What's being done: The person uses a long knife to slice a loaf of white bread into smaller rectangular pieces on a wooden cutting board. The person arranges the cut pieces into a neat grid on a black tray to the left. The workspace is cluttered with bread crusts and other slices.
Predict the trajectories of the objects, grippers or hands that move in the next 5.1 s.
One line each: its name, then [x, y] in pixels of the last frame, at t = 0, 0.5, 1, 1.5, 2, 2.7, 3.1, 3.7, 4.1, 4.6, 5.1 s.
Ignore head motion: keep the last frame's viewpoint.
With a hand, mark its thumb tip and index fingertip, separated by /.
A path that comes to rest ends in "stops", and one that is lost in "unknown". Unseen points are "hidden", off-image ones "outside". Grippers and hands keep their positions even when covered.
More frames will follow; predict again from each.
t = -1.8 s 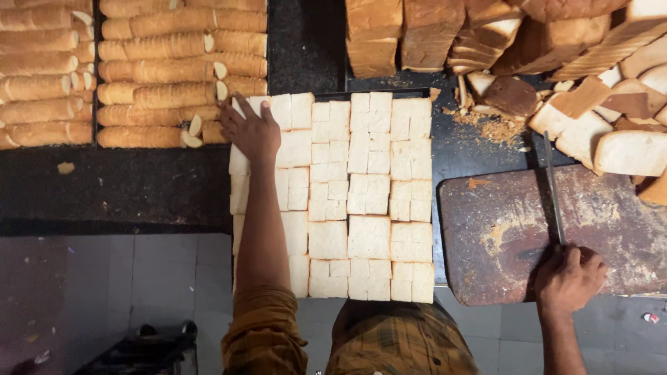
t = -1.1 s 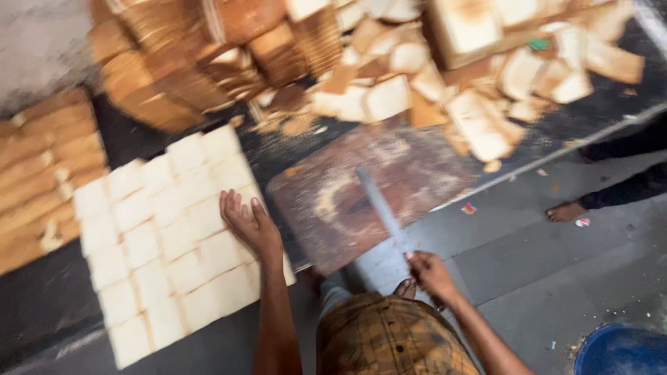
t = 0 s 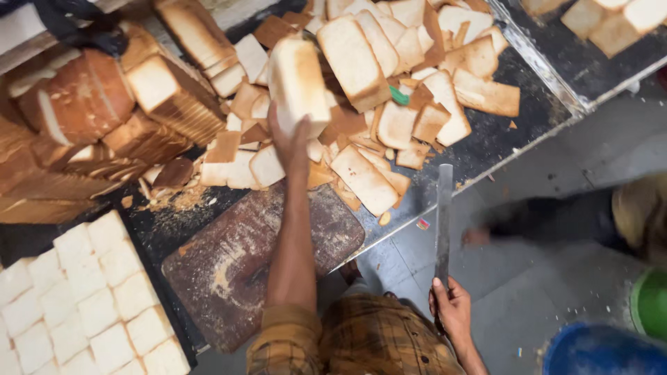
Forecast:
long knife: [442, 242] [382, 219] [295, 221] [274, 214] [298, 241] [287, 224] [287, 227] [321, 251] [281, 222] [266, 222] [277, 236]
white bread loaf: [299, 85] [276, 235] [256, 230] [257, 230] [256, 233] [255, 235] [252, 236] [253, 236] [264, 230] stops
left hand: [308, 118]/[275, 101] [245, 263]/[243, 243] [266, 210]/[247, 210] [264, 213]/[247, 214] [263, 216]/[247, 215] [264, 217]/[247, 217] [261, 217]/[243, 217] [262, 220]/[246, 221] [257, 221]/[244, 221] stops
right hand: [436, 279]/[433, 290] [399, 261]/[402, 266] [320, 248]/[326, 246] [313, 247]/[309, 239] [329, 269]/[329, 262] [322, 250]/[321, 245] [317, 248]/[318, 245] [351, 282]/[354, 277] [309, 247]/[308, 239] [305, 256]/[302, 249] [306, 258]/[304, 249]

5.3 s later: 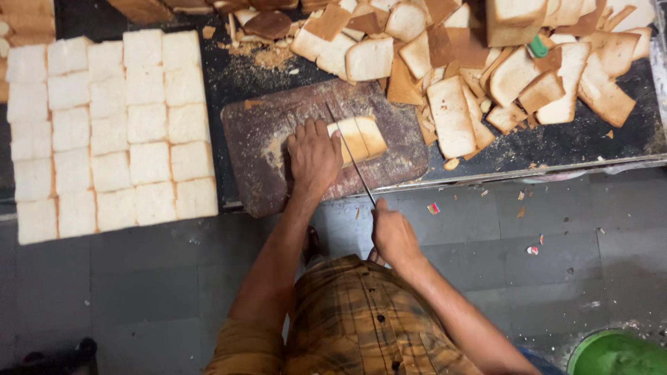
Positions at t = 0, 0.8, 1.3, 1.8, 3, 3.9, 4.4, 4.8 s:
long knife: [359, 174] [360, 184] [364, 196] [333, 141] [337, 159] [346, 173] [333, 139] [321, 145]
left hand: [337, 135]/[323, 132] [338, 134]/[323, 130] [338, 136]/[325, 133] [324, 135]/[310, 132] [326, 134]/[314, 131] [328, 135]/[316, 132] [313, 148]/[292, 126] [316, 145]/[294, 125]
right hand: [377, 210]/[378, 205] [376, 212]/[378, 211] [377, 229]/[380, 229] [358, 189]/[356, 181] [361, 198]/[361, 196] [362, 208]/[363, 206] [354, 192]/[358, 185] [343, 195]/[343, 188]

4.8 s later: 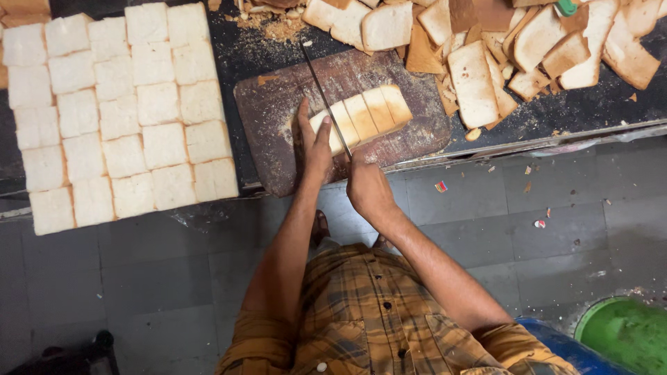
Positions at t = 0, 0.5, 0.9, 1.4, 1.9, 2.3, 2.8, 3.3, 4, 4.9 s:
long knife: [333, 120] [345, 148] [349, 160] [340, 144] [338, 133] [421, 139] [423, 183] [345, 144] [319, 134] [321, 141]
white bread loaf: [359, 119] [361, 119] [363, 120] [367, 119] [365, 122] [366, 124] [385, 111] stops
square white bread block: hidden hidden hidden hidden hidden hidden [311, 145] [314, 136] [317, 139] [319, 133]
left hand: [327, 120]/[305, 100] [330, 123]/[307, 100] [331, 123]/[304, 102] [333, 122]/[305, 99] [332, 120]/[302, 99] [365, 162]/[337, 107] [315, 168]/[277, 128] [324, 160]/[286, 120] [322, 163]/[288, 122] [330, 153]/[324, 130]
right hand: [357, 170]/[356, 164] [367, 192]/[368, 188] [366, 197]/[369, 197] [360, 183]/[362, 183] [356, 177]/[361, 177] [414, 183]/[419, 192] [428, 218]/[432, 226] [363, 187]/[371, 187] [346, 178]/[346, 175] [352, 178]/[349, 172]

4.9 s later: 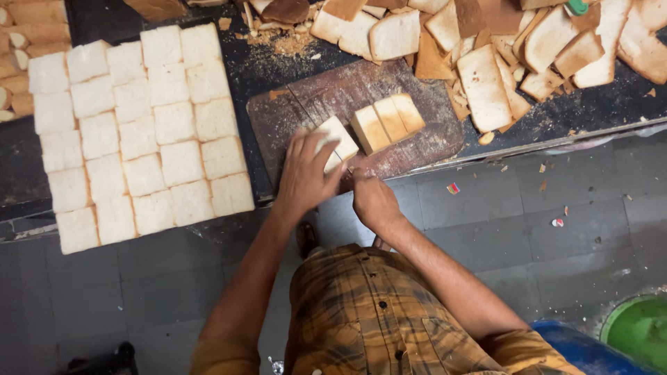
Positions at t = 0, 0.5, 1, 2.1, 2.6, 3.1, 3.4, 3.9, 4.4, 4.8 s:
long knife: [333, 151] [362, 186] [357, 181] [456, 218] [415, 213] [379, 168] [373, 144] [376, 139] [324, 138] [338, 168]
square white bread block: [330, 145] [337, 143] [338, 144] [347, 150] [333, 146] [332, 144] [333, 144] [335, 137] [323, 135] [323, 133]
left hand: [342, 164]/[335, 141] [355, 142]/[351, 132] [356, 141]/[355, 130] [336, 180]/[369, 133] [348, 168]/[324, 132] [344, 164]/[323, 123] [346, 163]/[325, 123] [358, 159]/[322, 109] [315, 132]/[301, 120] [314, 133]/[303, 120]
right hand: [365, 187]/[362, 181] [383, 215]/[386, 213] [376, 211]/[381, 207] [460, 259]/[461, 266] [424, 229]/[427, 236] [398, 201]/[410, 202] [380, 184]/[393, 185] [388, 187]/[393, 195] [351, 183]/[349, 177] [357, 208]/[360, 208]

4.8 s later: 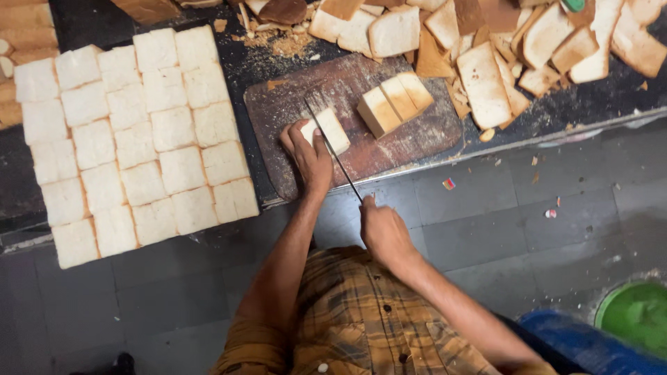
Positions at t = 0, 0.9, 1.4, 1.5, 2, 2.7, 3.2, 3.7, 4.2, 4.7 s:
long knife: [342, 169] [330, 151] [332, 156] [345, 173] [355, 189] [392, 234] [439, 221] [434, 211] [392, 162] [368, 134]
square white bread block: [325, 134] [321, 137] [321, 138] [321, 137] [323, 136] [323, 138] [340, 131] [341, 132] [340, 138] [340, 138]
left hand: [316, 135]/[305, 122] [354, 139]/[346, 107] [353, 136]/[344, 103] [354, 138]/[345, 103] [353, 138]/[346, 101] [359, 136]/[349, 99] [366, 153]/[361, 112] [370, 151]/[364, 109] [295, 174]/[279, 152] [140, 253]/[143, 249]
right hand: [363, 207]/[366, 207] [360, 193]/[358, 189] [358, 189]/[354, 184] [369, 209]/[370, 208] [371, 218]/[374, 218] [414, 268]/[418, 266] [443, 255]/[447, 260] [442, 248]/[447, 257] [408, 191]/[420, 194] [361, 220]/[366, 209]

